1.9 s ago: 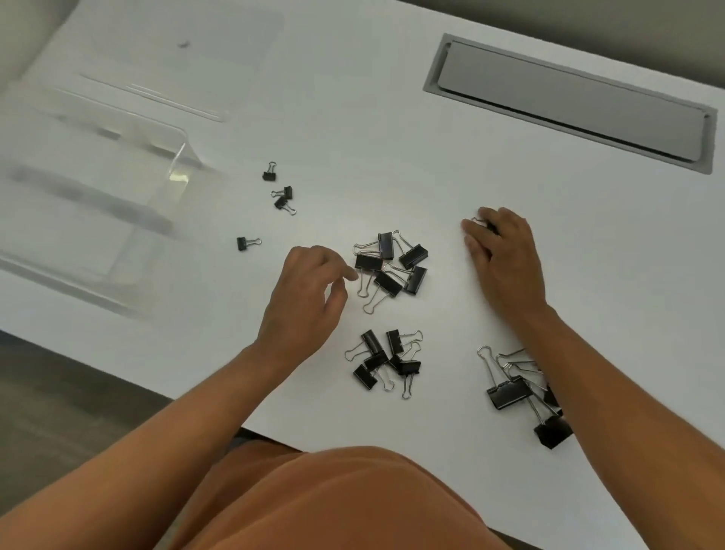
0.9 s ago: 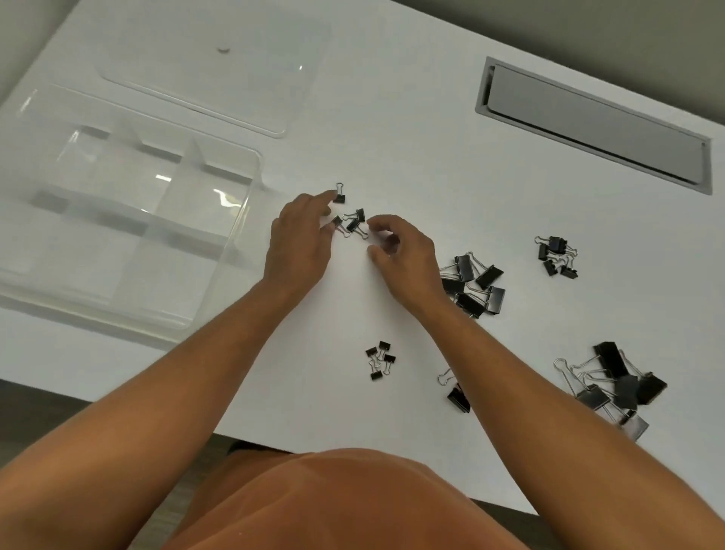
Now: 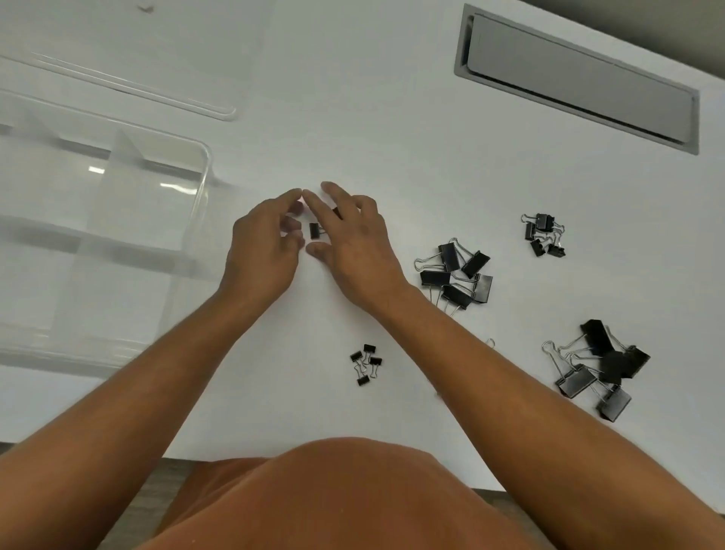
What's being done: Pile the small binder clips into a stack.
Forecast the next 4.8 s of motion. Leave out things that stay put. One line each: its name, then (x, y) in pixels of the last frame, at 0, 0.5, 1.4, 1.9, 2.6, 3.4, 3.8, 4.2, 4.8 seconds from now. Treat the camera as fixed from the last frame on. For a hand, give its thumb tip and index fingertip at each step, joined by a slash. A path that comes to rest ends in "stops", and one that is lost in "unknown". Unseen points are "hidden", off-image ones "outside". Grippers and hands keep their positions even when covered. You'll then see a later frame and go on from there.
bunch of small black binder clips: (323, 227) (337, 252) (359, 286) stops
bunch of tiny black binder clips: (366, 364) (366, 364) (366, 364) (371, 353) (381, 368) (373, 371) (373, 371) (368, 362) (358, 363)
bunch of medium black binder clips: (454, 384) (454, 384) (454, 384) (461, 379) (467, 385) (470, 374) stops
left hand: (291, 231)/(294, 187) (308, 279)/(311, 229) (368, 367)/(360, 320) (386, 376)/(381, 349) (385, 377)/(380, 351) (363, 408)/(346, 379) (358, 397)/(348, 365) (351, 397)/(351, 362) (314, 375)/(312, 362)
right hand: (313, 243)/(313, 197) (346, 262)/(337, 258) (440, 383)/(464, 342) (446, 391)/(447, 363) (457, 403)/(457, 362) (486, 432)/(501, 393) (380, 382)/(384, 355) (384, 379)/(392, 374) (378, 361)/(380, 339)

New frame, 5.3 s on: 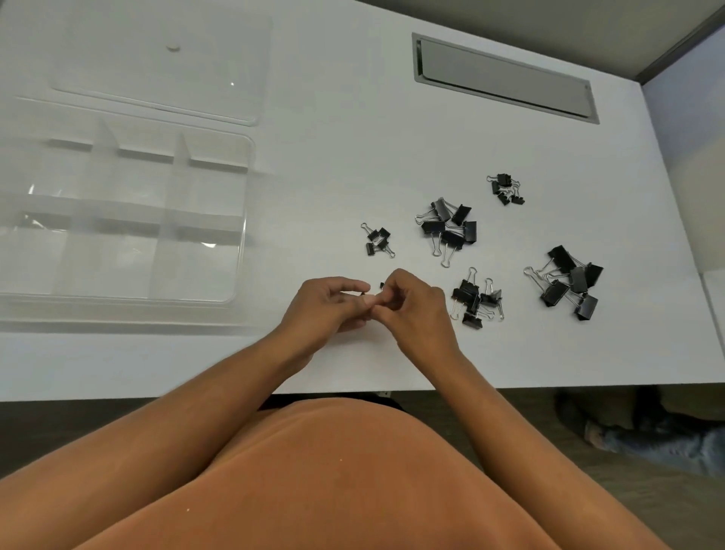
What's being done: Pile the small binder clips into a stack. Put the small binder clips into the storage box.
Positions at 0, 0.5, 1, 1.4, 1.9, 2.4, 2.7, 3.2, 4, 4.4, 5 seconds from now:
bunch of tiny black binder clips: (374, 295) (378, 299) (347, 292) (337, 287) (272, 273) (119, 256) (3, 244) (13, 263) (33, 258) stops
left hand: (370, 299)/(368, 291) (365, 296)/(362, 292) (357, 294)/(353, 287) (352, 290)/(347, 282) (279, 274)/(270, 267) (5, 242)/outside outside outside (189, 263)/(206, 263) (361, 268)/(365, 247) (359, 267)/(361, 258)
right hand: (373, 311)/(386, 307) (386, 311)/(400, 305) (388, 290)/(380, 282) (388, 299)/(383, 306) (351, 300)/(346, 294) (72, 263)/(55, 258) outside outside (252, 262)/(244, 257) (395, 254)/(397, 230) (403, 266)/(400, 258)

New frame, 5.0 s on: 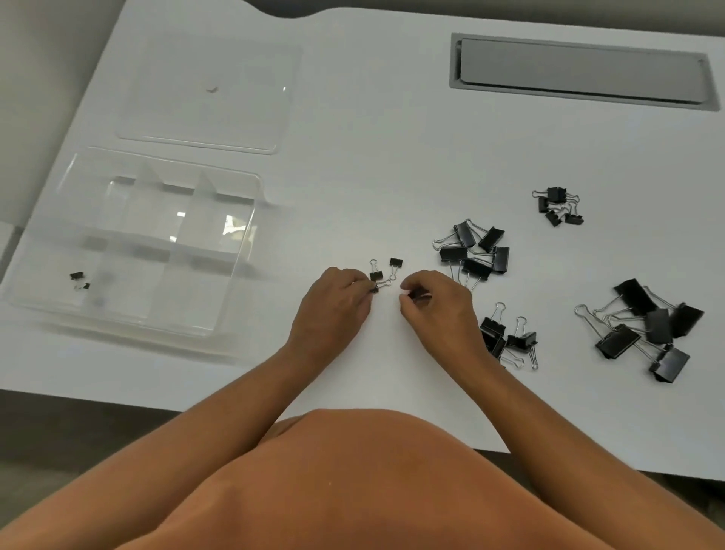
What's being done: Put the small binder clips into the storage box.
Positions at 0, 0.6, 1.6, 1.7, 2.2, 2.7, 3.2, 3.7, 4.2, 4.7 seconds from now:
bunch of small black binder clips: (383, 278) (380, 296) (367, 316) (359, 314) (333, 322) (333, 330) (377, 280) (344, 281) (78, 304) (36, 305)
left hand: (362, 296)/(364, 287) (367, 318)/(367, 287) (362, 301)/(380, 298) (356, 297)/(373, 301) (339, 302)/(350, 301) (341, 311)/(352, 311) (386, 284)/(369, 286) (365, 270)/(352, 289) (105, 278)/(120, 284) (59, 282)/(73, 296)
right hand: (407, 299)/(404, 290) (388, 314)/(381, 300) (368, 295)/(364, 291) (385, 272)/(382, 268) (385, 282)/(381, 296) (396, 280)/(380, 284) (413, 284)/(412, 253) (394, 285)/(389, 280) (142, 286)/(137, 283) (82, 292)/(72, 280)

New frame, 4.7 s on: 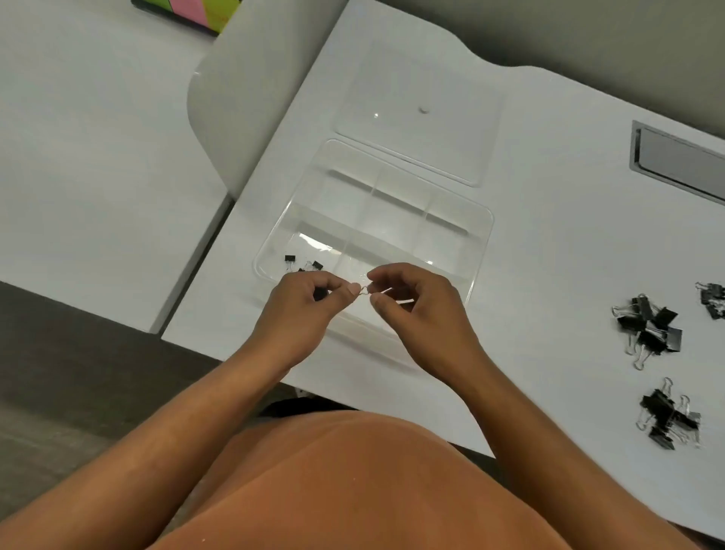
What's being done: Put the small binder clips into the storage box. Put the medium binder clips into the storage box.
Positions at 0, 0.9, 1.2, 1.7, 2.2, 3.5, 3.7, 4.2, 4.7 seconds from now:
bunch of small black binder clips: (324, 293) (362, 300) (353, 301) (348, 278) (358, 274) stops
bunch of medium black binder clips: (667, 416) (667, 416) (667, 416) (667, 416) (667, 416) (667, 416) (666, 416) outside (675, 413)
left hand: (361, 278)/(362, 293) (358, 296)/(362, 277) (361, 285)/(355, 255) (339, 261)/(329, 243) (347, 264)/(357, 247) (663, 425)/(672, 393) (658, 420)/(666, 391) outside (702, 429)/(687, 396)
right hand: (378, 293)/(369, 279) (360, 280)/(354, 283) (370, 260)/(372, 259) (348, 277)/(351, 262) (387, 271)/(378, 264) (701, 441)/(704, 409) (681, 426)/(684, 405) (718, 422)/outside (701, 434)/(678, 407)

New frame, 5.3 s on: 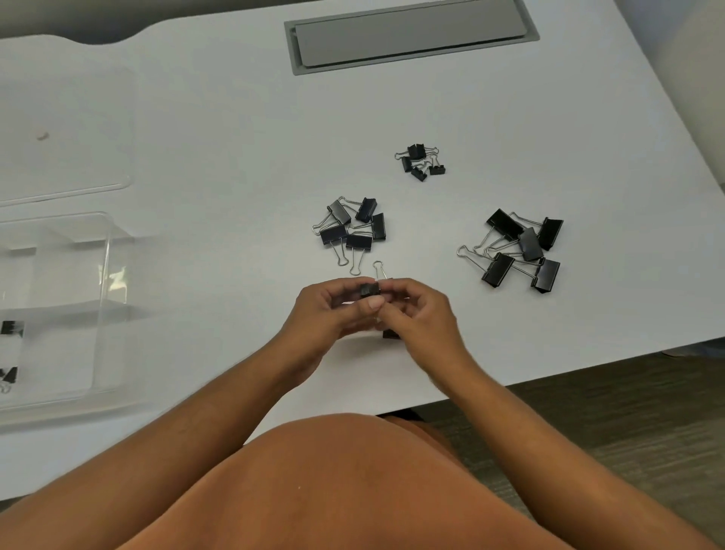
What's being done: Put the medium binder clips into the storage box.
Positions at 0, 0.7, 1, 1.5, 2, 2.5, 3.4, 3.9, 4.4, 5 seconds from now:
bunch of medium black binder clips: (369, 293) (342, 299) (339, 302) (355, 318) (210, 311) (39, 355) (46, 360) (14, 365) (82, 363) (82, 363)
left hand: (378, 306)/(380, 289) (349, 301)/(348, 291) (342, 306)/(342, 293) (321, 313)/(323, 300) (159, 309)/(181, 299) outside outside/(1, 355) outside outside (252, 341)/(259, 331)
right hand: (378, 304)/(376, 286) (393, 318)/(387, 292) (410, 332)/(377, 327) (393, 334)/(368, 316) (216, 299)/(184, 301) (17, 368)/(41, 358) outside outside (29, 363)/(31, 339) (327, 310)/(334, 296)

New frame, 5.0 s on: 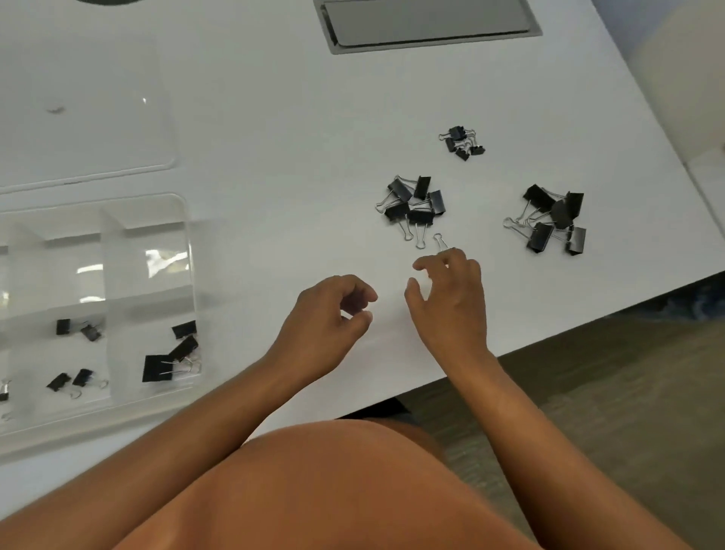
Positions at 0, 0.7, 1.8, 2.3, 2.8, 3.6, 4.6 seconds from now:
medium black binder clip: (436, 271) (436, 269) (333, 287) (129, 367) hidden hidden hidden
medium black binder clip: hidden hidden (359, 277) (199, 330) (149, 330) (149, 330) hidden
left hand: (367, 311)/(373, 301) (436, 264)/(446, 261) (350, 287)/(339, 280) (120, 349)/(122, 340) (92, 347)/(77, 333) (301, 311)/(305, 293) (471, 173)/(476, 163)
right hand: (415, 280)/(419, 266) (436, 268)/(444, 249) (366, 286)/(361, 270) (170, 331)/(159, 329) (144, 315)/(128, 314) (318, 294)/(303, 290) (478, 146)/(475, 147)

